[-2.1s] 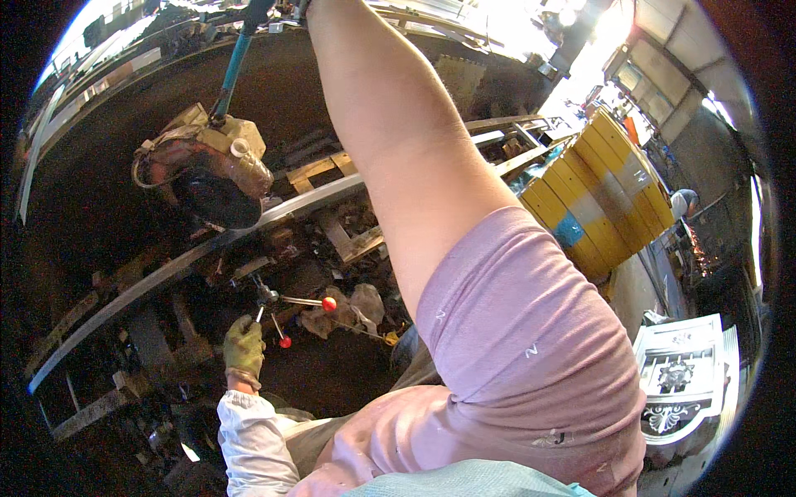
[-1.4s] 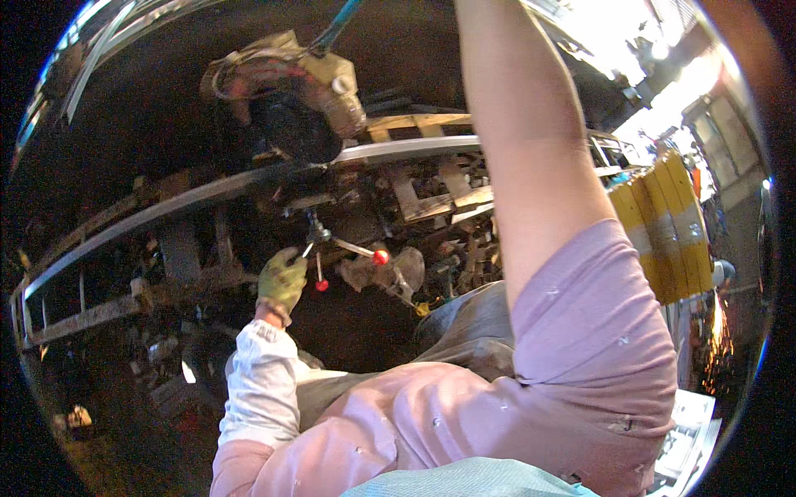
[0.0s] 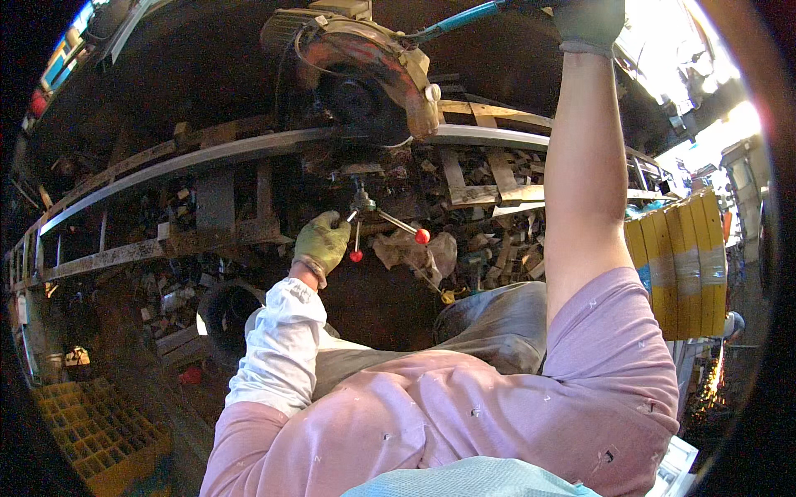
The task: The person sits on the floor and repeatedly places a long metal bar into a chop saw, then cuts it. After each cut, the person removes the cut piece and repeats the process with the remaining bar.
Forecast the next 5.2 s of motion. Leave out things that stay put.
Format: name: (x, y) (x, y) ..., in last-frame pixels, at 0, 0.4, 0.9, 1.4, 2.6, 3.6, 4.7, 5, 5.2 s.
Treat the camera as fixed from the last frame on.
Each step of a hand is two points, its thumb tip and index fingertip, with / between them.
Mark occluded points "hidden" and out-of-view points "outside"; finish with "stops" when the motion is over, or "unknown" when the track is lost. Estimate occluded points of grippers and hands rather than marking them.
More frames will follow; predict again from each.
chop saw head with teal handle: (358, 72) (357, 77) (352, 77) (352, 76) (349, 78) (332, 46) (330, 38) stops
three-spoke vise handle with red knobs: (363, 203) (360, 203) (359, 203) (359, 203) (365, 205) (365, 209) (330, 214) (338, 213) (354, 207)
left hand: (332, 229)/(334, 223) (335, 229)/(336, 226) (340, 226)/(333, 219) (344, 230)/(338, 225) (341, 229)/(341, 229) (355, 229)/(345, 229) (335, 252)/(329, 259) (395, 228)/(403, 235) (398, 223)/(412, 245)
right hand: outside outside outside outside (624, 24)/outside outside (336, 246)/(347, 227) (397, 161)/(387, 149) (409, 158)/(405, 150)

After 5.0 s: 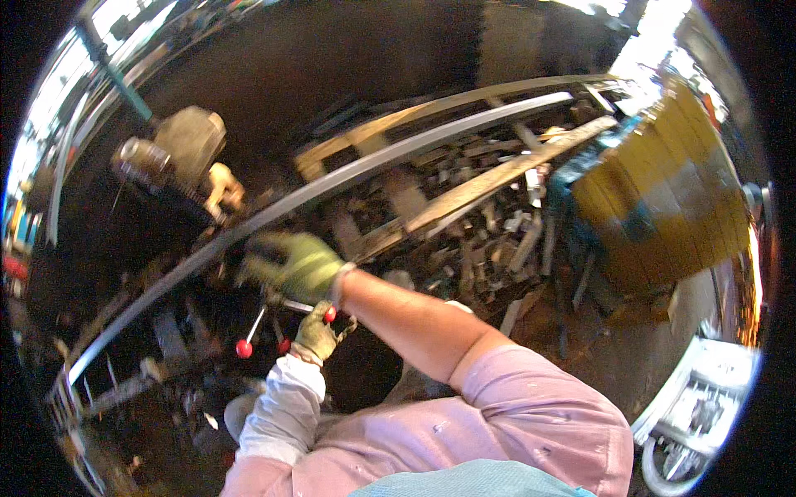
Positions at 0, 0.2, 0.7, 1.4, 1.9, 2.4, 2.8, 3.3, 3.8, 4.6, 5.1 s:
square metal tube section: (149, 296) (149, 296) (150, 298) (155, 314) (155, 350) (136, 345) (118, 267) (141, 266) (97, 311) (34, 187) hidden
left hand: (322, 298)/(335, 300) (308, 303)/(329, 321) (163, 295)/(170, 291) (151, 325)/(156, 315) (167, 346)/(168, 337) (153, 337)/(158, 328) (122, 281)/(123, 254) (140, 230)/(150, 220) (203, 353)/(223, 348) (175, 340)/(184, 322) (229, 402)/(219, 386)
right hand: (246, 272)/(249, 253) (265, 257)/(273, 238) (273, 258)/(281, 239) (254, 283)/(249, 243) (316, 297)/(304, 273) (388, 316)/(381, 290) (516, 310)/(528, 271) (444, 382)/(472, 356) (246, 400)/(241, 364) (333, 294)/(329, 284) (356, 159)/(344, 166)

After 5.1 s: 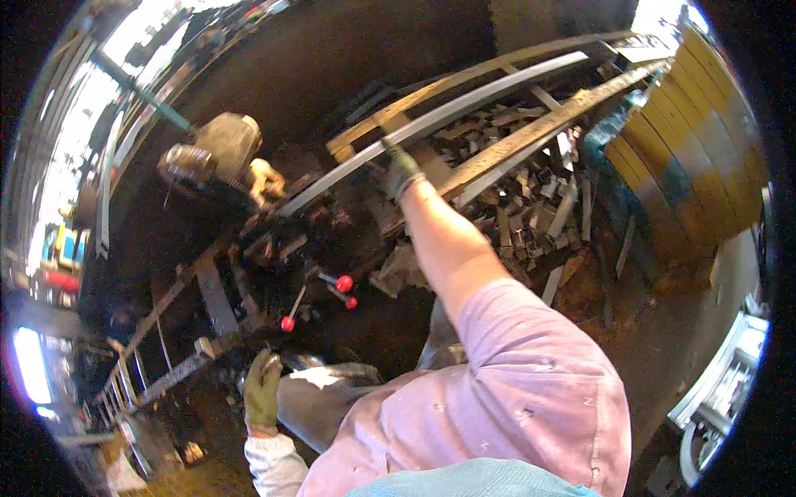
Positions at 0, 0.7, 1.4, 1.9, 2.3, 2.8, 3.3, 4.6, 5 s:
square metal tube remainder: (423, 123) (424, 135) (431, 164) (570, 306) (591, 348) (572, 333) (577, 377) hidden hidden
small red oil can: hidden (564, 322) (564, 322) (564, 322) (564, 322) (564, 322) (564, 322) (324, 242) (298, 438)
left hand: (278, 372)/(271, 360) (290, 266)/(264, 227) (205, 332)/(190, 302) (319, 218)/(338, 187) (506, 252)/(522, 240) (468, 258)/(474, 221) (279, 357)/(263, 341) (382, 347)/(347, 319) (285, 465)/(275, 462)
right hand: (380, 145)/(371, 152) (389, 144)/(374, 148) (377, 179)/(356, 193) (580, 285)/(556, 277) (578, 357)/(575, 343) (552, 330)/(558, 314) (565, 337)/(573, 329) (388, 250)/(362, 252) (264, 470)/(258, 457)

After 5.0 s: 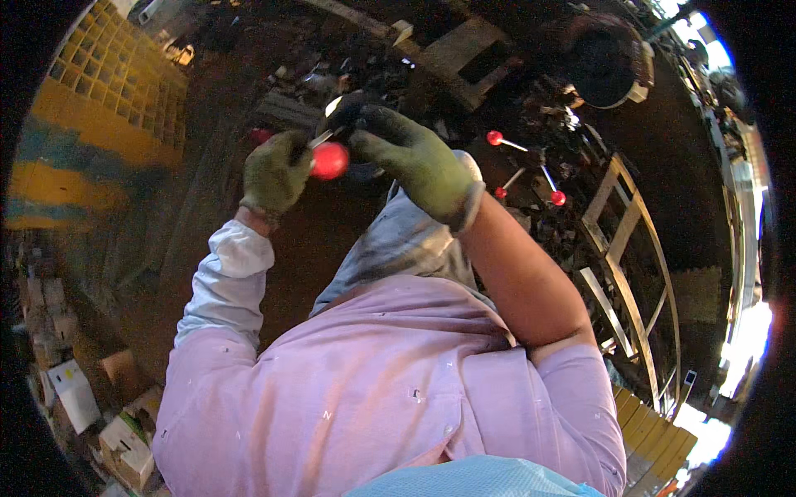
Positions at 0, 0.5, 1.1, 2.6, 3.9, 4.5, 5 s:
long square metal bar: hidden hidden hidden (686, 350) (660, 306) (663, 273) (642, 216)
small red oil can: (327, 159) (281, 221) (289, 191) hidden hidden hidden hidden
left hand: (308, 156)/(306, 140) (272, 203)/(263, 202) (332, 141)/(326, 131) (601, 193)/(622, 174) (499, 128)/(525, 105) (509, 120)/(528, 108) (525, 103)/(542, 80)
right hand: (362, 137)/(357, 122) (552, 212)/(541, 201) (610, 287)/(604, 279) (671, 276)/(663, 266) (640, 277)/(628, 273) (642, 276)/(633, 268) (635, 245)/(628, 241)

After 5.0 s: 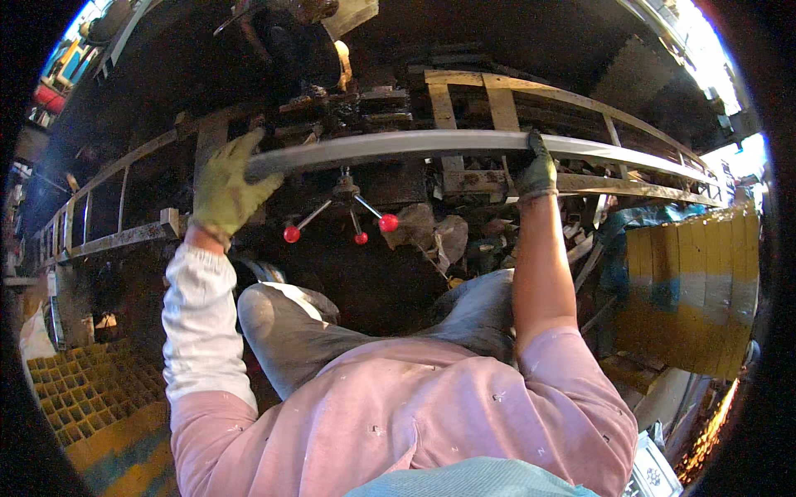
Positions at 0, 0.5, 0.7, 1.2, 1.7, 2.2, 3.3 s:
long square metal bar: (498, 140) (502, 110) (522, 114) (518, 105) (508, 112) (512, 113) (516, 112)
left hand: (273, 180)/(262, 138) (212, 310)/(195, 292) (213, 298)/(196, 280) (308, 215)/(286, 198) (306, 220)/(303, 220) (322, 217)/(313, 203) (431, 230)/(421, 225)
right hand: (539, 131)/(529, 130) (546, 106)/(540, 105) (560, 106)/(550, 109) (480, 96)/(491, 92) (481, 96)/(491, 104) (487, 95)/(498, 105) (480, 91)/(492, 99)

